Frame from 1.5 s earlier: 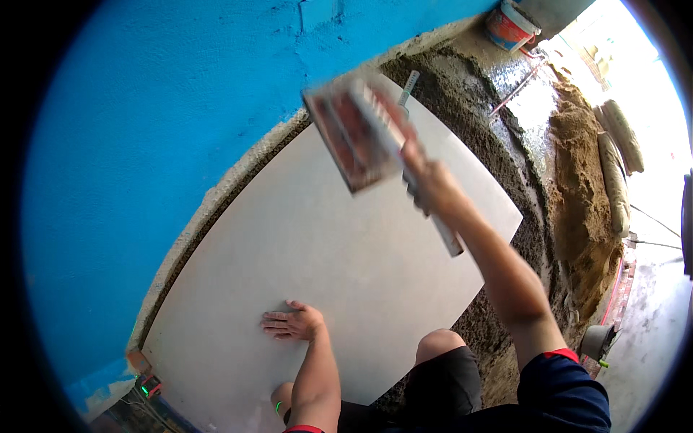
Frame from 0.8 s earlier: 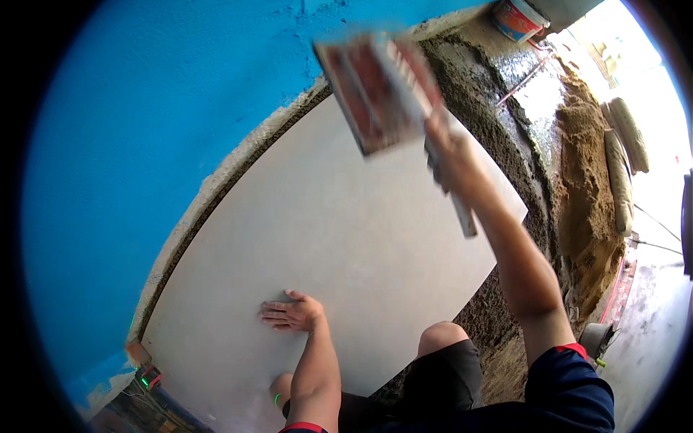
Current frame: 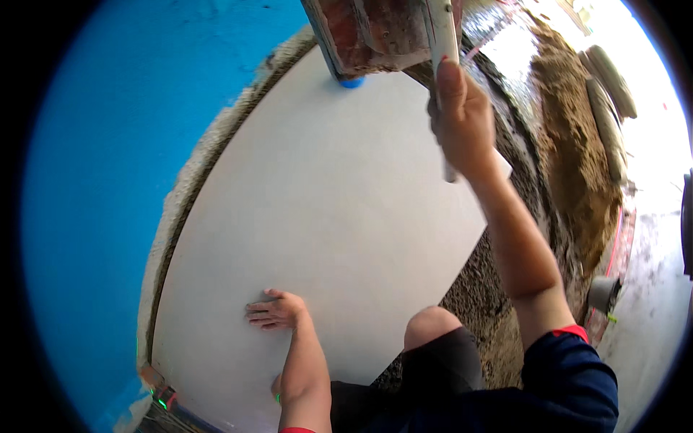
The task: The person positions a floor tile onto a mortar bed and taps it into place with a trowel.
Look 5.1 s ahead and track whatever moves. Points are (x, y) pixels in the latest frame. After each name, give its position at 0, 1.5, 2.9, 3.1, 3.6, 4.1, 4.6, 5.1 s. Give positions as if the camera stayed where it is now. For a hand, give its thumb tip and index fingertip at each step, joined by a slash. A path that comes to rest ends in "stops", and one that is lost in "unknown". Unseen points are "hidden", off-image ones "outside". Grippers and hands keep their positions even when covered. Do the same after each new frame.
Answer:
red rectangular tile-beating trowel with white handle: (398, 35) (402, 225) (383, 225) (382, 223) (381, 227) (394, 204) (408, 217) (619, 253)
metal ruler gauge with round blue base: (351, 80) (351, 80) (489, 163) (489, 156) stops
left hand: (266, 290)/(246, 308) (261, 290)/(242, 306) (265, 283)/(241, 292) (294, 297)/(270, 295) (307, 332)/(284, 330) (324, 327)/(297, 328) (321, 379)/(301, 382) (307, 376)/(286, 380)
right hand: (444, 90)/(436, 119) (428, 255)/(437, 270) (483, 194)/(491, 188) (450, 258)/(452, 253) (428, 282)/(439, 287) (444, 256)/(446, 265) (444, 254)/(448, 262) (600, 290)/(565, 278)

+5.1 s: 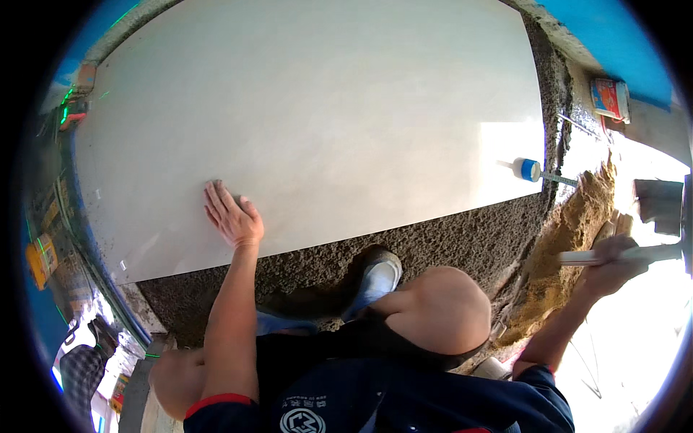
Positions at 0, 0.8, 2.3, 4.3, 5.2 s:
red rectangular tile-beating trowel with white handle: (658, 222) (463, 160) (477, 15) (431, 27) (551, 114)
left hand: (243, 196)/(217, 181) (243, 199)/(219, 183) (248, 203)/(224, 187) (222, 187)/(194, 188) (216, 179)/(187, 182)
right hand: (634, 257)/(610, 241) (482, 192)/(475, 208) (542, 129)/(502, 151) (457, 66)/(449, 84) (579, 173)/(563, 183)

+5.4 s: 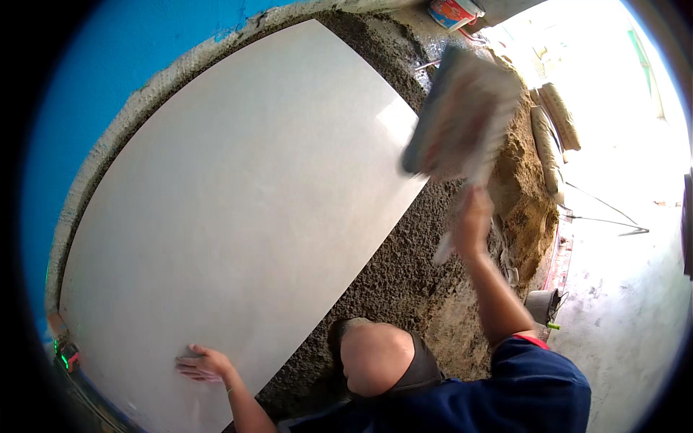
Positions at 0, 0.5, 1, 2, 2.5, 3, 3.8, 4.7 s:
red rectangular tile-beating trowel with white handle: (466, 123) (498, 88) (431, 90) (367, 141) (353, 156) (369, 190) (283, 171) (307, 181)
right hand: (458, 183)/(443, 190) (510, 149)/(492, 169) (475, 124)/(465, 151) (396, 139)/(397, 165) (369, 165)/(372, 183) (410, 198)/(405, 210) (329, 176)/(342, 196) (317, 246)/(316, 240)

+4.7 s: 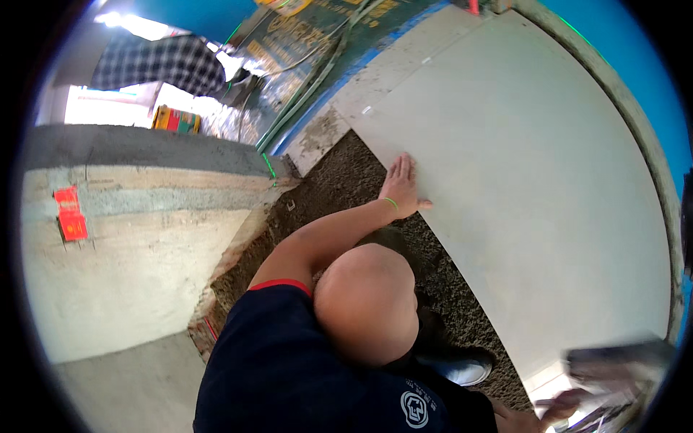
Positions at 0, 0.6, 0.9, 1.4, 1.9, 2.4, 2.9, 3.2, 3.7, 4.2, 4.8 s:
red rectangular tile-beating trowel with white handle: (615, 370) (595, 297) (578, 259) (530, 266) (528, 256) (642, 254) (668, 231) (491, 207) (489, 200) (550, 191) (569, 303)
right hand: (576, 367)/(571, 361) (588, 362)/(586, 351) (603, 315)/(590, 326) (548, 301)/(544, 319) (546, 286)/(545, 295) (591, 303)/(597, 292) (635, 289)/(632, 280) (526, 233)/(529, 254) (515, 223)/(526, 242) (561, 247)/(557, 254) (575, 341)/(559, 361)

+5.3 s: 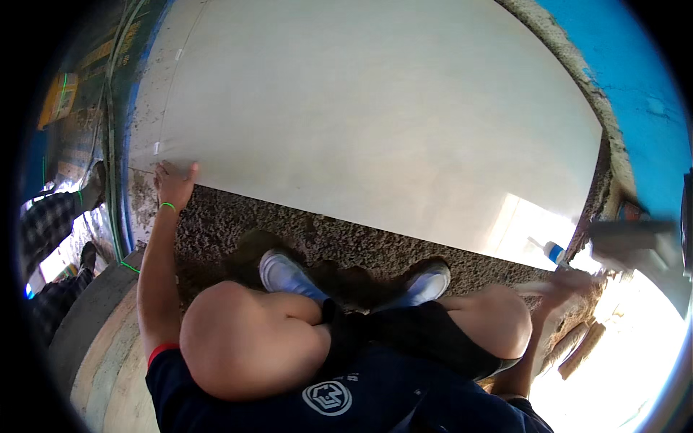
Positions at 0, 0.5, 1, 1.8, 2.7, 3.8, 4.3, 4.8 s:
red rectangular tile-beating trowel with white handle: (633, 249) (659, 223) (563, 94) (451, 125) hidden (322, 17) (589, 52) (499, 123)
left hand: (195, 167)/(160, 162) (194, 165)/(159, 161) (202, 162)/(168, 160) (225, 105)/(188, 107) unknown
right hand: (547, 254)/(547, 251) (630, 258)/(608, 234) (588, 211)/(592, 191) (493, 155)/(488, 182) (596, 42)/(573, 50) (352, 23)/(362, 36) (643, 138)/(616, 144) (537, 167)/(521, 194)

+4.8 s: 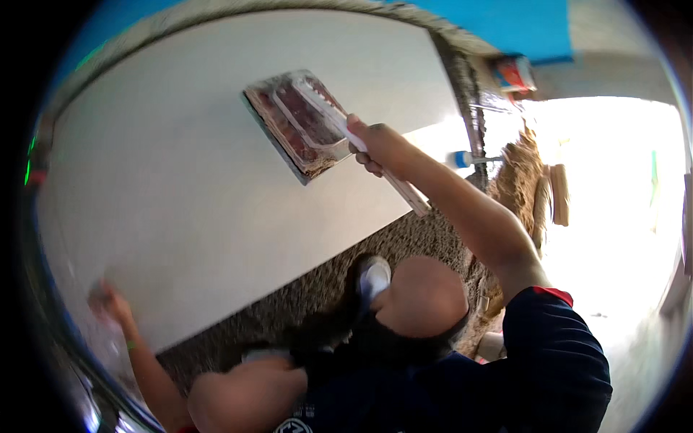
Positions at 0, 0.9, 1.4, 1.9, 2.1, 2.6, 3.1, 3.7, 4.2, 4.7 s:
red rectangular tile-beating trowel with white handle: (306, 126) (376, 141) (478, 140) (533, 114) (433, 143) (505, 136) (535, 127) (540, 128) (488, 110) (429, 128)
left hand: (109, 285)/(94, 288) (246, 157)/(210, 163) (293, 152)/(253, 163) stops
right hand: (365, 129)/(371, 160) (397, 150)/(386, 173) (473, 170)/(463, 177) (527, 147)/(506, 148) (444, 156)/(434, 172) (491, 152)/(476, 165) (530, 156)/(510, 163) (537, 161)/(517, 164) (507, 146)/(492, 160) (456, 149)/(445, 170)

